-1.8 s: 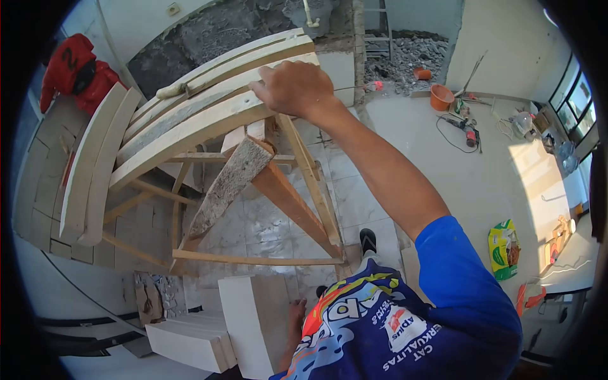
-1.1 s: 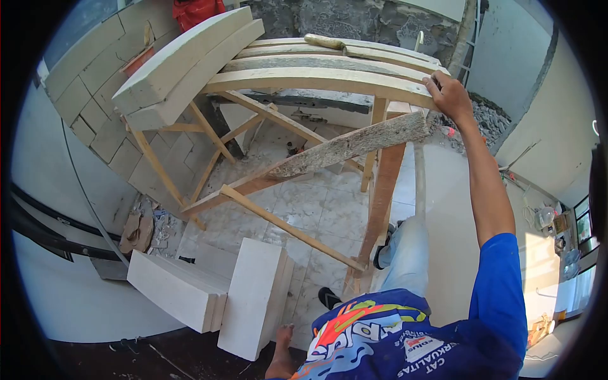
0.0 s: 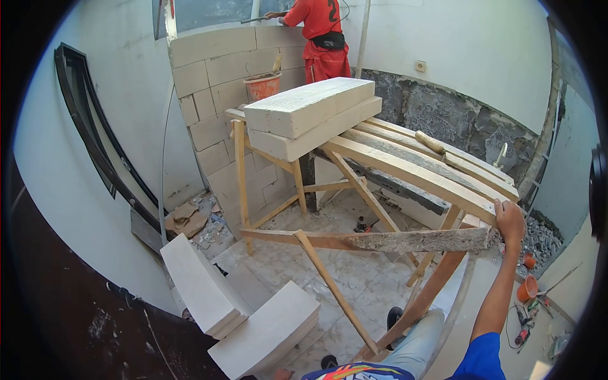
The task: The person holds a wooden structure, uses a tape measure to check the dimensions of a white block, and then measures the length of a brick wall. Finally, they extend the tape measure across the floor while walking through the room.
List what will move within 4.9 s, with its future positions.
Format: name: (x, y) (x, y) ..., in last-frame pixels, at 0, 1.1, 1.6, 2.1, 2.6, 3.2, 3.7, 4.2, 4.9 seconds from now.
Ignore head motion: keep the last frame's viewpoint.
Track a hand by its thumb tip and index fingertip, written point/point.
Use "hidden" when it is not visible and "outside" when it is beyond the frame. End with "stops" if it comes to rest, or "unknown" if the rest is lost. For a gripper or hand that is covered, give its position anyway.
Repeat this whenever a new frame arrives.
left hand: (294, 369)/(290, 371) (305, 373)/(300, 375) (304, 373)/(297, 375) (307, 371)/(298, 373) (306, 373)/(300, 376) stops

